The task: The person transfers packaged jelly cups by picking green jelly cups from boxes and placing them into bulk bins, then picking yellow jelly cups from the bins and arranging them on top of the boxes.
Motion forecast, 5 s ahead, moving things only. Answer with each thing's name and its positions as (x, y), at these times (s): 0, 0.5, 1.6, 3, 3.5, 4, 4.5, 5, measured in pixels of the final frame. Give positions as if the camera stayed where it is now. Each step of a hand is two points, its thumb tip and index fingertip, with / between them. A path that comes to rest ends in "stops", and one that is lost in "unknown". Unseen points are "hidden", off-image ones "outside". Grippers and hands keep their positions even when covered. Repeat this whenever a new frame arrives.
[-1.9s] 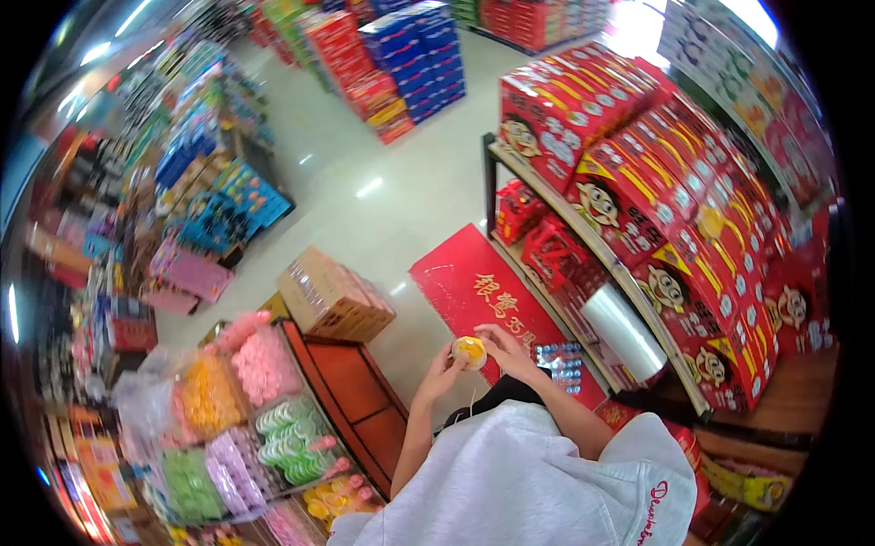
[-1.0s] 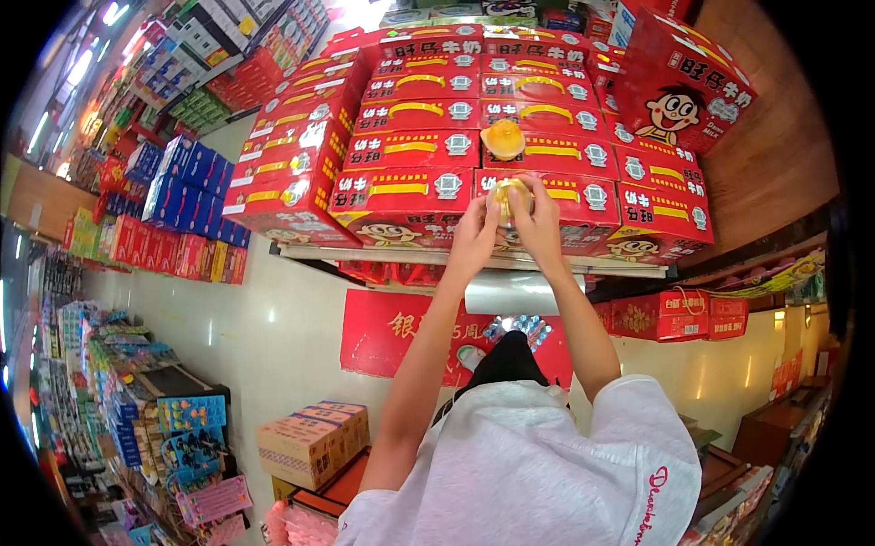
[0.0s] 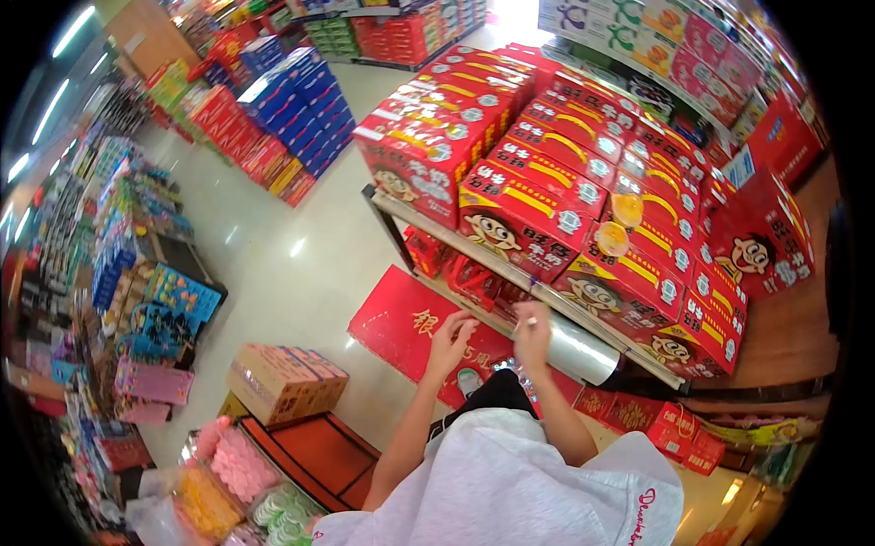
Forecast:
yellow jelly cup: hidden hidden hidden outside (321, 486) (386, 424) (556, 311) (634, 231)
left hand: (470, 324)/(469, 312) (348, 435)/(349, 424) outside (296, 535)/(300, 525) (333, 468)/(334, 453) (410, 420)/(393, 393) (527, 312)/(535, 308) (603, 238)/(602, 220)
right hand: (523, 310)/(519, 311) (371, 438)/(364, 438) outside outside/(298, 532) (352, 478)/(343, 451) (404, 421)/(404, 392) (535, 323)/(565, 302) (608, 243)/(636, 224)

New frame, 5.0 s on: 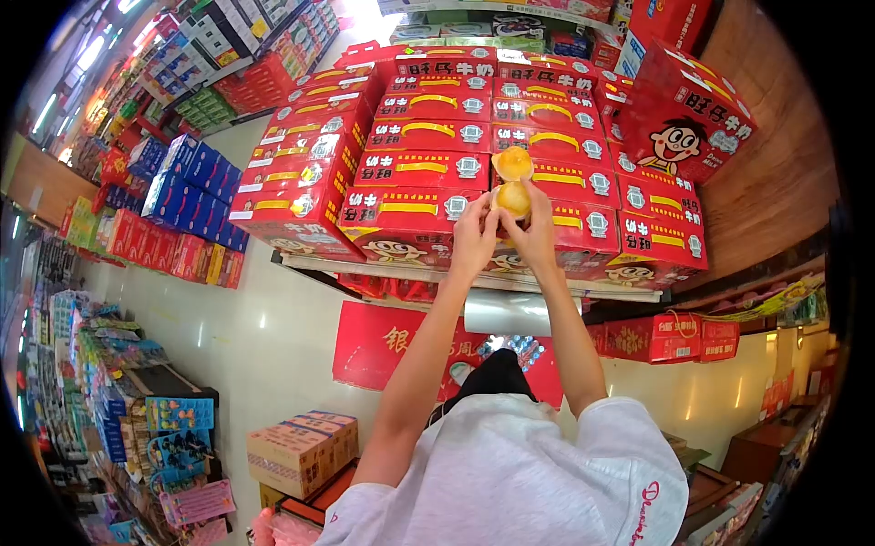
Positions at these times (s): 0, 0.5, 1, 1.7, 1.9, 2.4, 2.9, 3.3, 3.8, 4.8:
yellow jelly cup: (513, 199) (510, 202) (548, 193) (510, 202) stops
left hand: (495, 210)/(488, 192) (484, 209)/(489, 200) (503, 223)/(496, 200) (499, 226)/(491, 200) (496, 234)/(481, 208) (410, 374)/(399, 364) (344, 499)/(339, 492) outside outside outside
right hand: (503, 213)/(525, 180) (495, 217)/(522, 181) (543, 194)/(552, 182) (496, 213)/(521, 187) (502, 211)/(525, 186) (491, 215)/(523, 181) (375, 459)/(367, 441) outside outside outside

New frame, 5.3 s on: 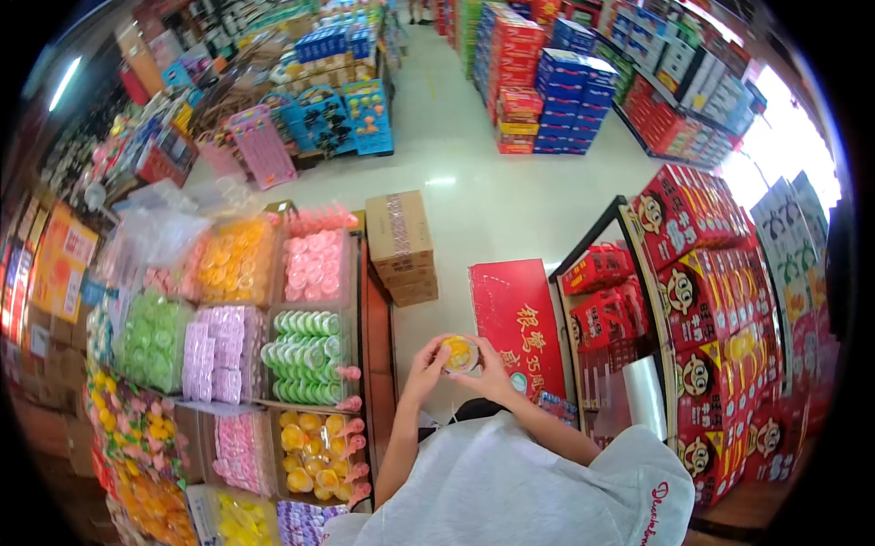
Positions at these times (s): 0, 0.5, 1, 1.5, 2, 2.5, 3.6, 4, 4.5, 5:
yellow jelly cup: (458, 354) (527, 356) (578, 340) (656, 326) (721, 382) (745, 391) stops
left hand: (448, 346)/(453, 335) (521, 348)/(525, 340) (571, 332)/(571, 325) (645, 329)/(645, 315) (712, 388)/(721, 372) (731, 403)/(741, 388) (601, 324)/(600, 315) (517, 332)/(515, 321) (386, 372)/(381, 362) (306, 460)/(293, 460)
right hand: (453, 378)/(464, 337) (515, 379)/(541, 346) (568, 360)/(588, 330) (650, 343)/(667, 325) (704, 386)/(720, 385) (737, 390)/(742, 397) (613, 339)/(623, 326) (531, 355)/(535, 334) (404, 394)/(400, 374) (318, 436)/(310, 428)

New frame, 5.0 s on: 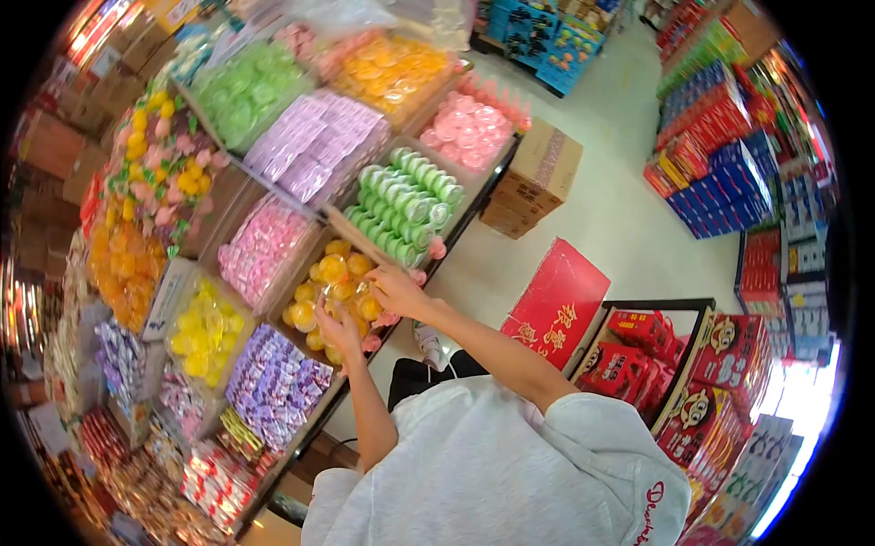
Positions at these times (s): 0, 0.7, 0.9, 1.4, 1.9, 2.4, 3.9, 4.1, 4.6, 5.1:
yellow jelly cup: hidden hidden (333, 295) (521, 316) (576, 345) (634, 382) (672, 536) (665, 528) stops
left hand: (335, 304)/(321, 295) (321, 322)/(320, 320) (322, 295)/(327, 287) (520, 316)/(522, 318) (578, 330)/(567, 344) (635, 365)/(624, 371) (656, 528)/(673, 523) (657, 522)/(675, 520) (650, 517)/(668, 514) (653, 518)/(667, 515)
right hand: (374, 289)/(370, 276) (329, 332)/(318, 310) (337, 315)/(330, 279) (509, 343)/(540, 305) (564, 358)/(594, 332) (620, 391)/(660, 369) (669, 534)/(672, 545) (664, 522)/(670, 532) (663, 520)/(669, 532) (665, 520)/(662, 531)

